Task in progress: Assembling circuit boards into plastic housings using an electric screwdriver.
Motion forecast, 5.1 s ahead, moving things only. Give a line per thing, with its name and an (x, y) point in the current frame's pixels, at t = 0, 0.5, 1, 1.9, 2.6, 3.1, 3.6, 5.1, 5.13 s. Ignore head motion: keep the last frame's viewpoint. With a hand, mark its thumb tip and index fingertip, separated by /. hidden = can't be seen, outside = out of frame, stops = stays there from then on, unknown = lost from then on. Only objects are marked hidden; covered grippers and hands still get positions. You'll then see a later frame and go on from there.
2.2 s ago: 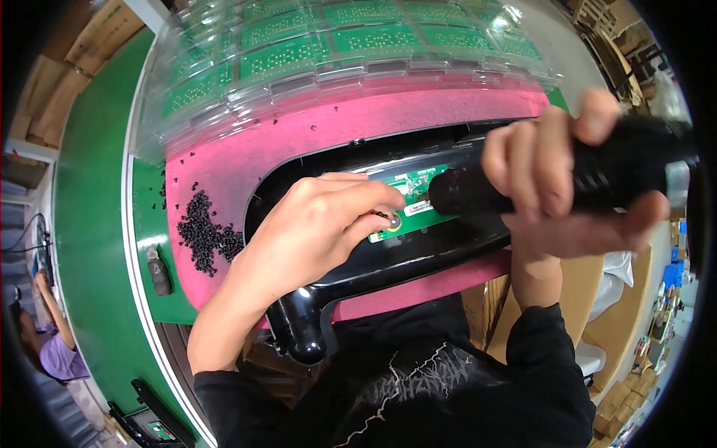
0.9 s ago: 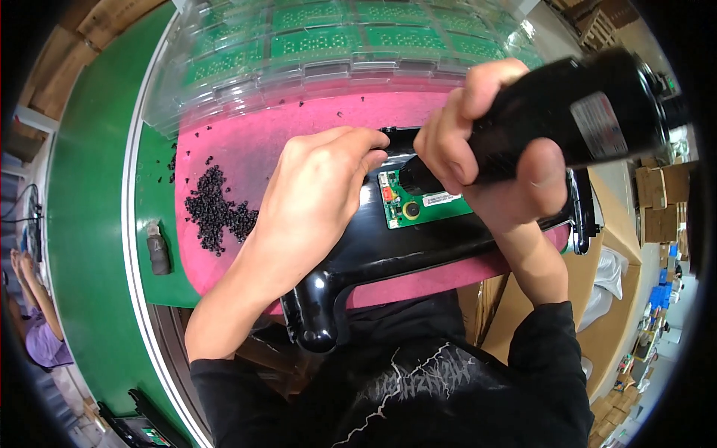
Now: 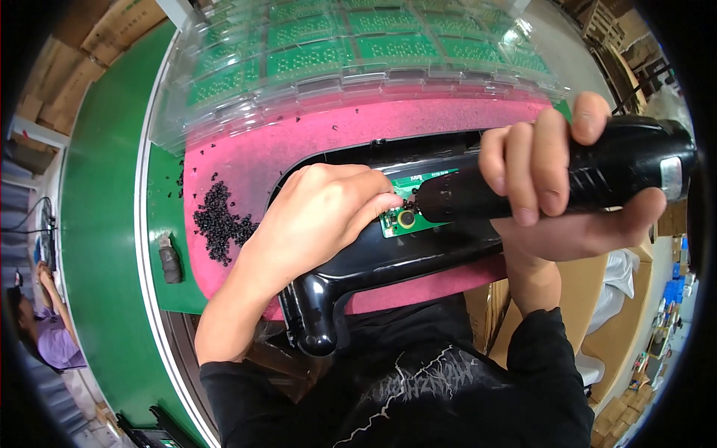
black electric screwdriver: (560, 174) (558, 191) (534, 178) (524, 176) (554, 196) (587, 160) (570, 193) (577, 167) (578, 167)
black plastic housing: (426, 237) (426, 237) (419, 244) (408, 246) (427, 235) (427, 235) (427, 235) (441, 226) (440, 226)
left hand: (392, 203)/(379, 193) (402, 231)/(388, 218) (381, 167)/(355, 180) (385, 183)/(370, 176) (402, 220)/(393, 203) (389, 233)/(395, 191) (399, 238)/(415, 217) (350, 160)/(355, 134) (346, 156)/(347, 127)
right hand: (664, 216)/(587, 120) (660, 225)/(579, 131) (616, 225)/(476, 134) (507, 300)/(403, 177) (659, 278)/(615, 151) (663, 205)/(573, 120) (666, 232)/(575, 132) (633, 236)/(535, 154) (631, 242)/(538, 159)

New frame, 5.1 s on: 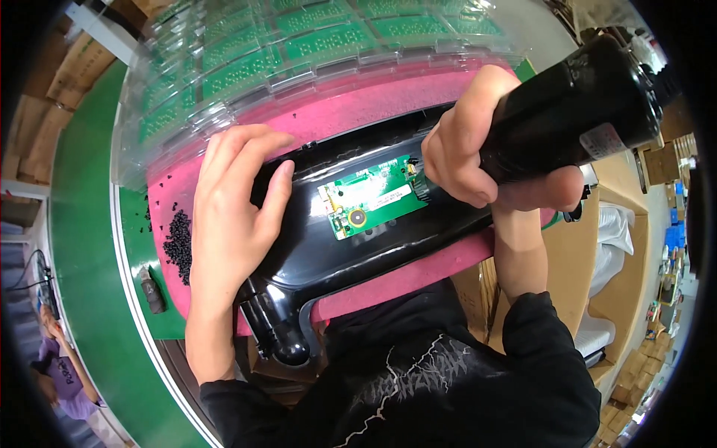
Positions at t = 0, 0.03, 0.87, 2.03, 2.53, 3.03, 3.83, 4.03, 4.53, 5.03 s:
black electric screwdriver: (538, 129) (538, 128) (470, 109) (488, 79) stops
black plastic housing: (387, 222) (386, 222) (385, 213) hidden hidden hidden (117, 394) stops
green circuit board: (373, 197) (373, 197) (364, 196) hidden hidden hidden (123, 397) stops
black plastic housing: hidden hidden hidden hidden (554, 354) (588, 321) (532, 167) (436, 193) (427, 194) (435, 190)
white foam sheet: hidden hidden hidden (575, 331) (589, 300) (589, 300) hidden hidden hidden hidden
left hand: (286, 170)/(284, 143) (281, 166)/(276, 137) (284, 178)/(276, 157) (113, 297)/(99, 290) unknown
right hand: (614, 206)/(467, 124) (613, 212)/(471, 130) (525, 174)/(421, 122) (606, 314)/(610, 324) (585, 347)/(591, 359) (625, 304)/(620, 310) unknown

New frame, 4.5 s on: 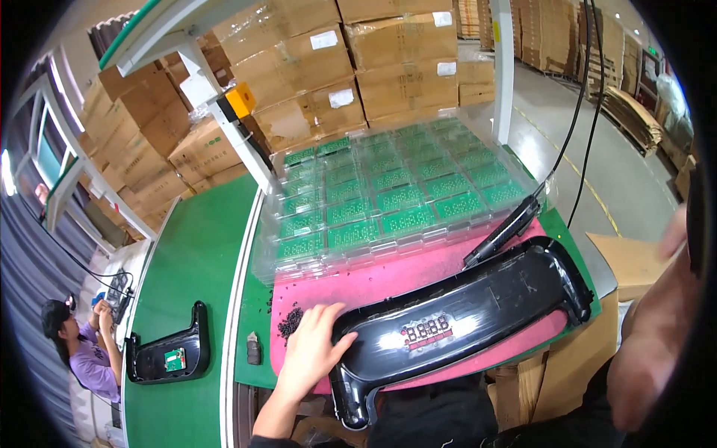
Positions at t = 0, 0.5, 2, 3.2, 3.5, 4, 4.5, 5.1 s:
green circuit board: hidden hidden (354, 284) (433, 363) (428, 335) (425, 324) (421, 325) (408, 327)
left hand: (353, 336)/(341, 309) (358, 329)/(382, 309) (363, 318)/(379, 288) (394, 391)/(411, 347) (387, 363)/(401, 320) (389, 359)/(398, 318) (395, 355)/(400, 318) (295, 318)/(291, 304)

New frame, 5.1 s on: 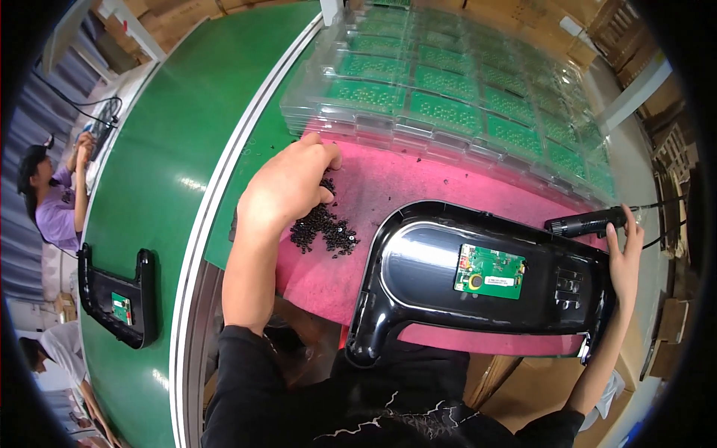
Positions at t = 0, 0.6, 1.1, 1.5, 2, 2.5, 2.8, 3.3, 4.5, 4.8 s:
black electric screwdriver: (588, 223) (592, 191) (576, 235) (594, 252) (554, 268) (547, 290) (578, 277) (583, 282) (618, 262) (614, 259)
bunch of small black screws: (327, 188) (338, 171) (480, 241) hidden hidden hidden (483, 251) (489, 261) (549, 260) (548, 256)
left hand: (327, 186)/(330, 164) (338, 164)/(341, 156) (467, 241)/(475, 230) (466, 245)/(466, 243) (465, 218)/(476, 199) (455, 254)/(476, 231) (462, 267)/(485, 241) (463, 272)/(483, 250) (462, 279)/(466, 266) (454, 289)/(463, 276)
right hand: (615, 227)/(627, 204) (596, 172)/(589, 164) (638, 217)/(614, 204) (604, 260)/(569, 247) (530, 297)/(528, 247) (615, 314)/(608, 280) (630, 302)/(628, 272) (633, 309)/(631, 275) (625, 255)/(610, 237) (614, 251)/(601, 236)

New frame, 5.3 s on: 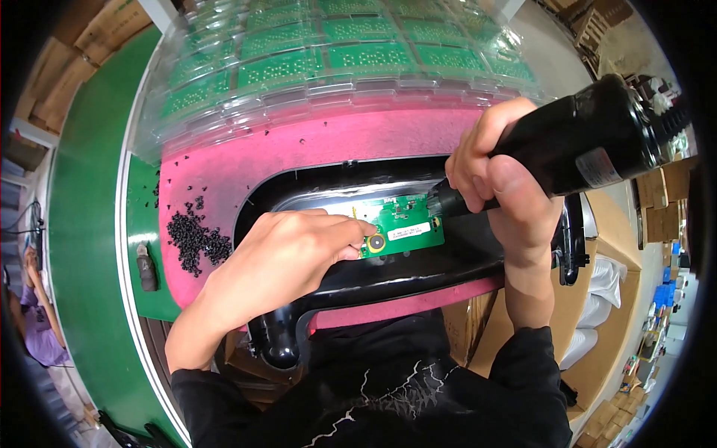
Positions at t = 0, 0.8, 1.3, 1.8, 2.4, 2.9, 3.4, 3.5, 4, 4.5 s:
black electric screwdriver: (543, 151) (530, 150) (543, 233) (517, 210) (470, 155) (462, 163) (449, 168) (437, 155) (443, 151) (495, 212)
bunch of small black screws: hidden hidden (353, 251) (348, 243) hidden hidden hidden hidden hidden (333, 228)
left hand: (351, 254)/(344, 245) (355, 251)/(353, 241) (351, 239)/(352, 229) (349, 230)/(350, 219) (340, 223)/(342, 218) (330, 207)/(328, 202) (333, 200)/(315, 208) (332, 204)/(322, 206) (340, 227)/(333, 213) (351, 239)/(342, 227)
right hand: (489, 162)/(483, 142) (497, 154)/(479, 139) (670, 265)/(617, 204) (644, 242)/(564, 179) (432, 174)/(421, 148) (466, 162)/(437, 136) (410, 190)/(413, 151) (384, 190)/(403, 149) (386, 167)/(397, 152) (630, 241)/(553, 177)

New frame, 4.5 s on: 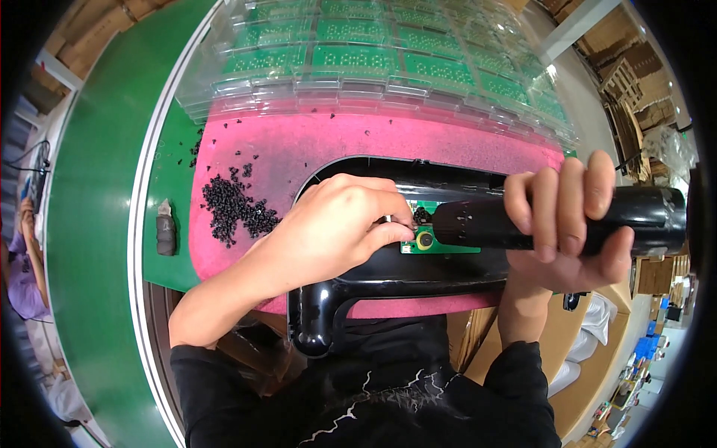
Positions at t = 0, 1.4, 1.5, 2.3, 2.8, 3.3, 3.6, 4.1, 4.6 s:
black electric screwdriver: (558, 222) (549, 243) (546, 242) (537, 226) (550, 237) (555, 260) (578, 260) (580, 245) (569, 202)
left hand: (406, 234)/(398, 221) (403, 206)/(403, 198) (405, 210)/(409, 198) (404, 209)/(408, 197) (413, 234)/(418, 221) (409, 239)/(406, 226) (410, 262)/(417, 227) (393, 262)/(418, 216) (362, 190)/(384, 158)
right hand: (644, 250)/(600, 202) (543, 274)/(527, 220) (530, 273)/(518, 221) (453, 282)/(466, 218) (619, 256)/(583, 220) (631, 300)/(612, 248) (637, 294)/(614, 242) (575, 240)/(567, 209) (598, 205)/(561, 182)

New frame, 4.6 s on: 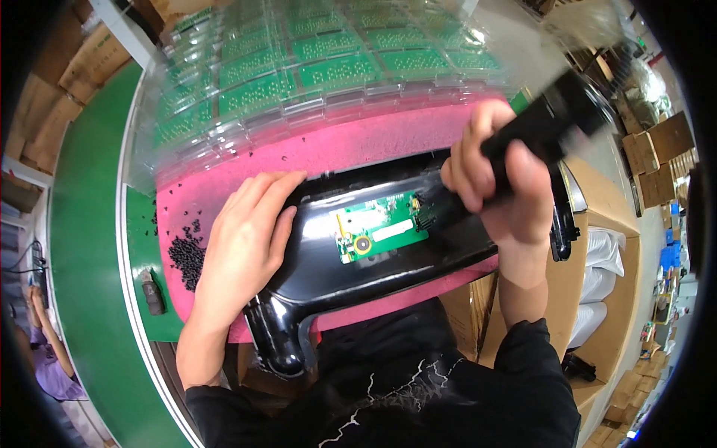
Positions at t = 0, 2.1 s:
black electric screwdriver: (518, 151) (449, 103)
left hand: (290, 213)/(300, 177) (187, 202)/(175, 163)
right hand: (519, 149)/(474, 138) (646, 324)/(649, 317)

